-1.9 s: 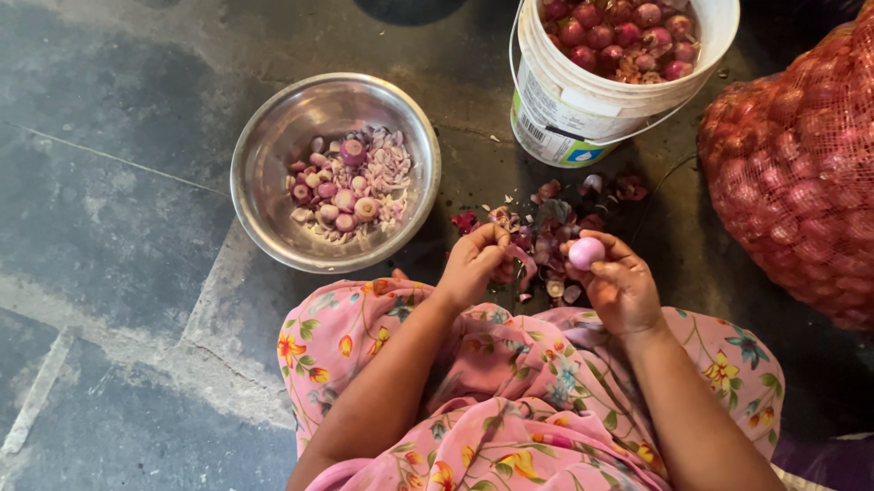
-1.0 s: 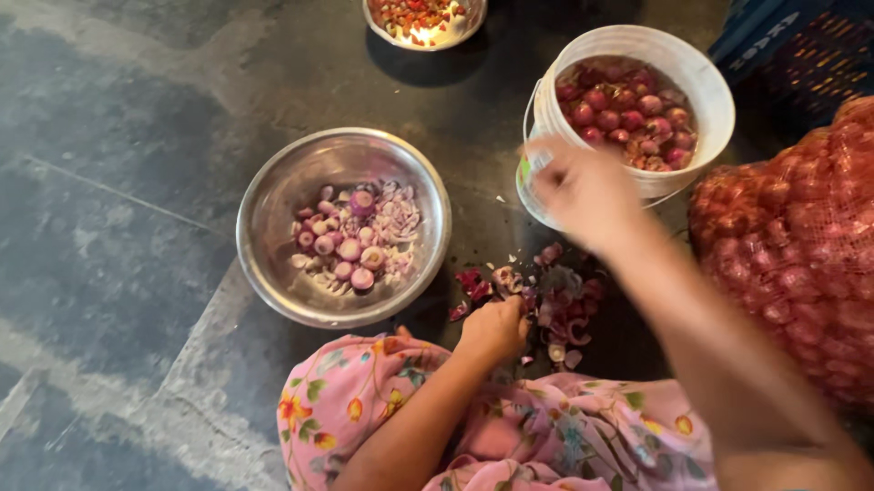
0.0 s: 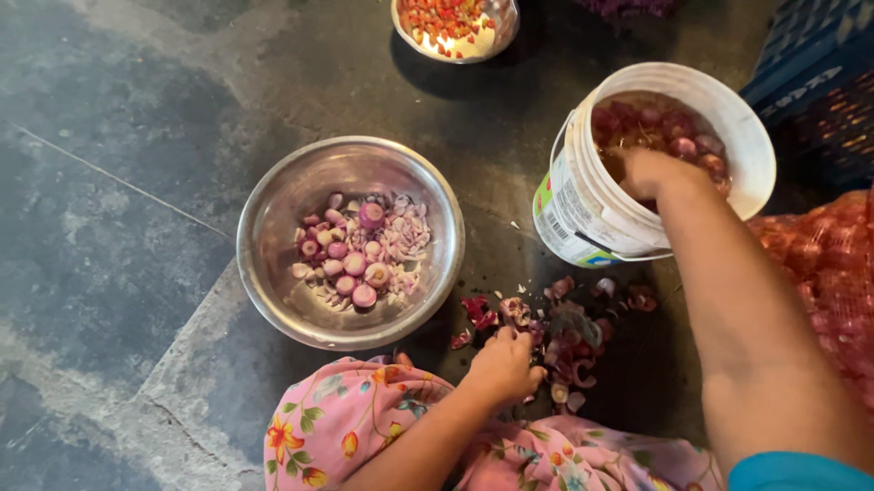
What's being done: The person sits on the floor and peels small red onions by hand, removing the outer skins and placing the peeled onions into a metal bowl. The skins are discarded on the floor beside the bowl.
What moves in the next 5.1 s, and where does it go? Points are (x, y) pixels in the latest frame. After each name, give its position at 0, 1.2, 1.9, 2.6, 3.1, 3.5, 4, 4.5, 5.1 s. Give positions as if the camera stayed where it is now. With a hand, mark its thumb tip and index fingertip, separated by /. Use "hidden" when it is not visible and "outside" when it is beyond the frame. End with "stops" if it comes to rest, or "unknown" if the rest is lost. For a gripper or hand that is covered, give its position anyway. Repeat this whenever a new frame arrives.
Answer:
small red onion: hidden (706, 116) (688, 309) (571, 353) (546, 340) (549, 342) (535, 334) (533, 325) (536, 343)
left hand: (543, 374)/(527, 343) (526, 330)/(517, 309) (541, 334)/(544, 326) (543, 343)/(539, 331) (542, 357)/(546, 319) (550, 368)/(552, 324) (541, 352)/(541, 317) (546, 338)/(544, 301) (535, 362)/(529, 328)
right hand: (606, 199)/(605, 154) (690, 122)/(696, 97) (686, 294)/(691, 293) (565, 367)/(576, 340) (564, 354)/(569, 331) (565, 358)/(565, 332) (551, 343)/(548, 329) (545, 333)/(554, 316) (563, 371)/(564, 351)

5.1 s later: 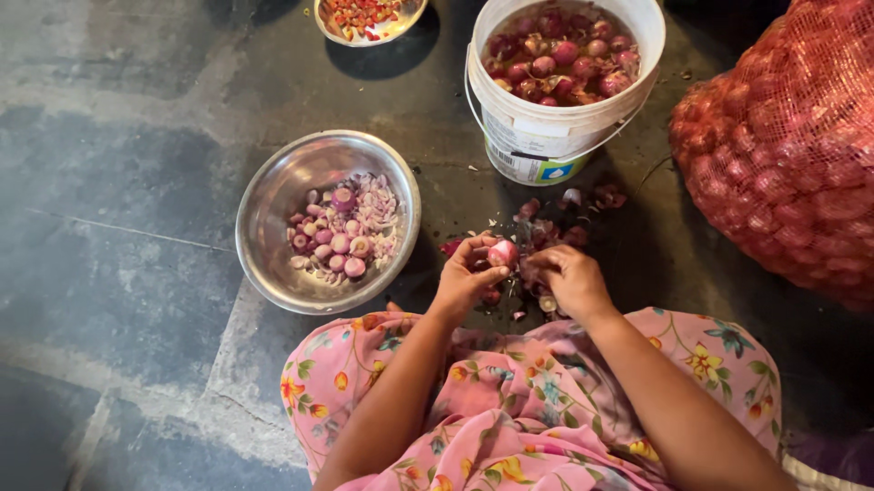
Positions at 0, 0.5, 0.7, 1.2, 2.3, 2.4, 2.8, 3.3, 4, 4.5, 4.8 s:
small red onion: (503, 255) (514, 250) (515, 251) (517, 257) (505, 253) (502, 264) (487, 273) (514, 304) (519, 287) (522, 289) (526, 289)
left hand: (504, 271)/(494, 244) (513, 266)/(506, 233) (518, 271)/(514, 231) (520, 277)/(515, 242) (518, 257)/(518, 236) (514, 270)/(511, 250) (485, 272)/(488, 264) (519, 291)/(518, 282) (513, 300)/(521, 262) (522, 303)/(518, 256) (516, 297)/(520, 257)
right hand: (534, 273)/(531, 255) (525, 262)/(525, 248) (529, 262)/(532, 242) (536, 266)/(531, 243) (511, 259)/(521, 251) (512, 272)/(521, 265) (508, 314)/(514, 314) (530, 303)/(525, 294) (575, 262)/(574, 256) (540, 302)/(533, 285) (553, 285)/(548, 279)

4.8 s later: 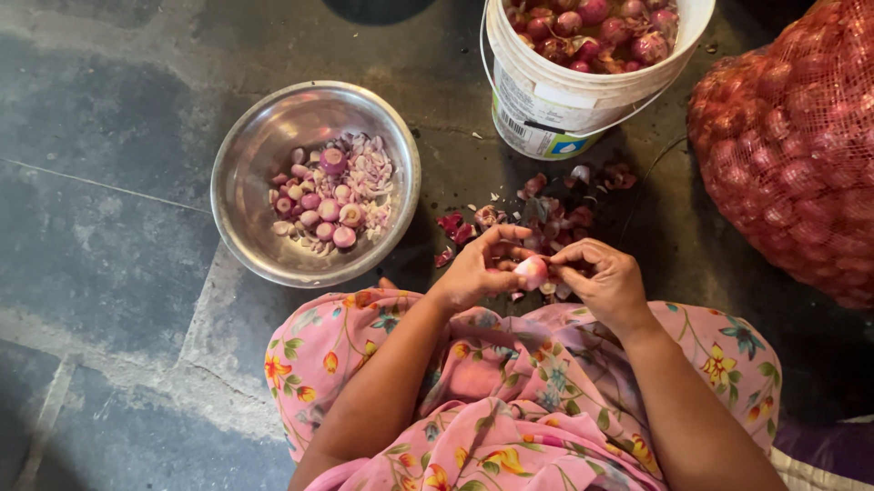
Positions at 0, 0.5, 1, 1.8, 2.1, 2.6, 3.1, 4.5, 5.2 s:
small red onion: (531, 271) (521, 255) (520, 250) (545, 256) (543, 262) (538, 262) (542, 262) (552, 265) (460, 222)
left hand: (520, 279)/(526, 236) (517, 253)/(525, 239) (517, 249)/(509, 228) (525, 266)/(524, 256) (526, 272)/(523, 261) (520, 266)/(514, 259) (523, 263)/(520, 264) (481, 222)/(496, 237) (488, 213)/(488, 215)
right hand: (559, 269)/(555, 262) (555, 265)/(553, 260) (561, 258)/(557, 247) (550, 274)/(557, 252) (546, 281)/(549, 256) (540, 281)/(544, 255) (551, 281)/(546, 251) (571, 277)/(551, 248) (455, 227)/(447, 208)

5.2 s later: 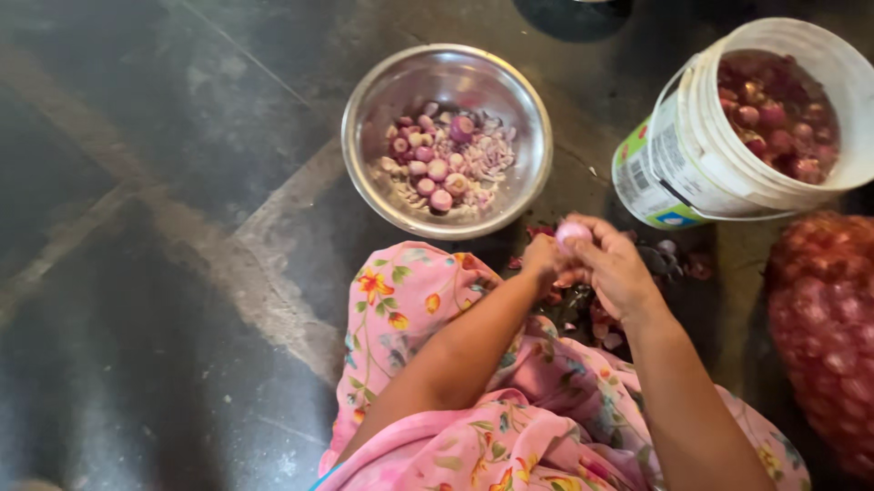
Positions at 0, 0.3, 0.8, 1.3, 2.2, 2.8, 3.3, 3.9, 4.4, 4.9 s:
small red onion: (574, 237) (463, 199) stops
small red onion: hidden hidden (604, 276) (601, 269) (590, 270) (611, 271) (606, 266) (594, 261) (597, 265) (600, 295)
left hand: (579, 242)/(573, 245) (603, 262)/(598, 247) (601, 294)/(608, 262) (599, 283)/(606, 256) (597, 274)/(602, 263) (600, 272)/(600, 258) (600, 279)/(610, 256) (592, 270)/(599, 252) (602, 270)/(604, 252) (593, 286)/(598, 278)
right hand: (572, 239)/(566, 219) (607, 266)/(596, 259) (613, 290)/(614, 274) (613, 278)/(617, 263) (601, 281)/(615, 278) (613, 283)/(615, 270) (616, 283)/(623, 263) (613, 271)/(615, 255) (606, 276)/(617, 273) (606, 328)/(618, 332)

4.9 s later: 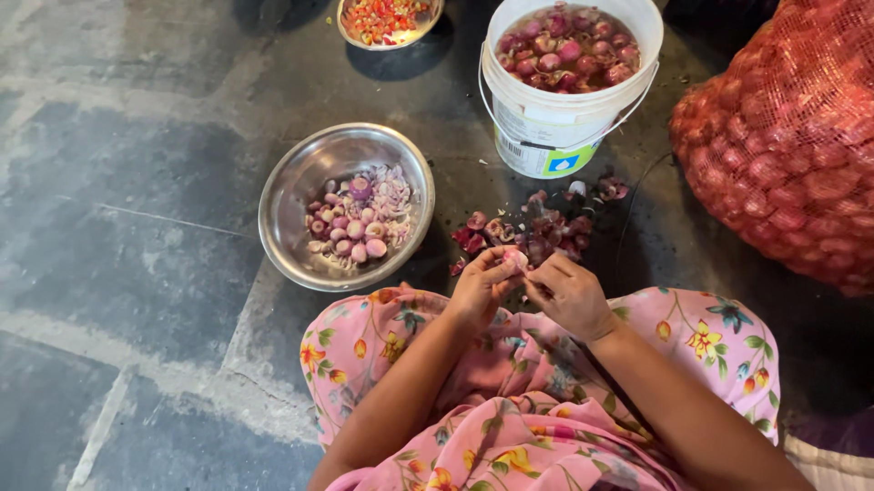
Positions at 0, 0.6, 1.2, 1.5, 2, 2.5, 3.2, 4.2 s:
small red onion: (513, 261) (529, 270) (543, 281) (541, 286) (544, 280) (546, 283) (549, 277) (555, 267)
left hand: (510, 256)/(513, 248) (516, 267)/(523, 253) (532, 274)/(532, 253) (527, 278)/(530, 260) (530, 272)/(533, 260) (536, 275)/(535, 267) (531, 269)/(531, 264) (517, 249)/(514, 253)
right hand: (525, 285)/(533, 283) (539, 285)/(542, 251) (537, 285)/(537, 250) (534, 292)/(530, 256) (536, 286)/(534, 253) (537, 294)/(530, 259) (536, 283)/(535, 250) (540, 270)/(542, 250)

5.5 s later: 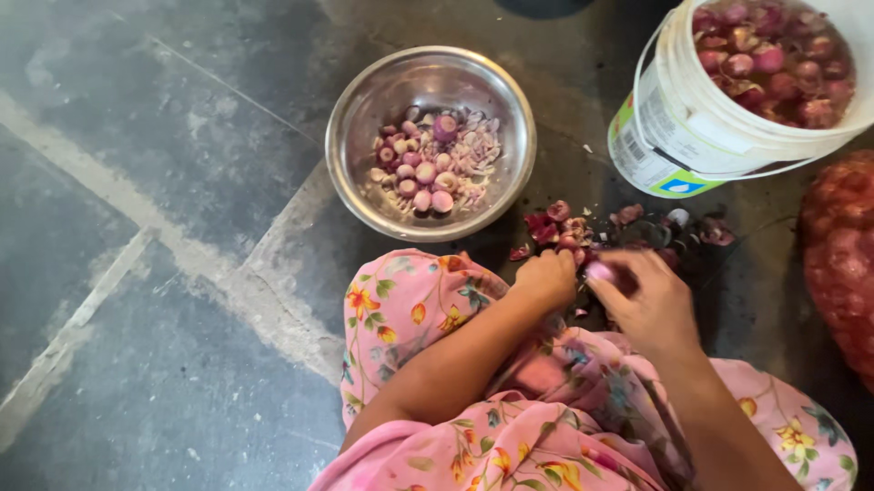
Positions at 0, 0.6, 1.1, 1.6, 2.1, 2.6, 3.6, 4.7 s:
small red onion: (598, 273) (477, 164) stops
small red onion: hidden hidden hidden outside outside outside (619, 259) (596, 251)
left hand: (570, 277)/(562, 258) (601, 291)/(581, 263) (606, 304)/(588, 276) (607, 290)/(587, 263) (597, 276)/(577, 248) (577, 242)/(573, 225) (613, 262)/(622, 247) (601, 264)/(605, 235)
right hand: (594, 277)/(604, 260) (789, 43)/(789, 26) (734, 77)/(709, 58) (818, 29)/outside outside (857, 87)/outside (620, 269)/(638, 251) (619, 244)/(620, 234)

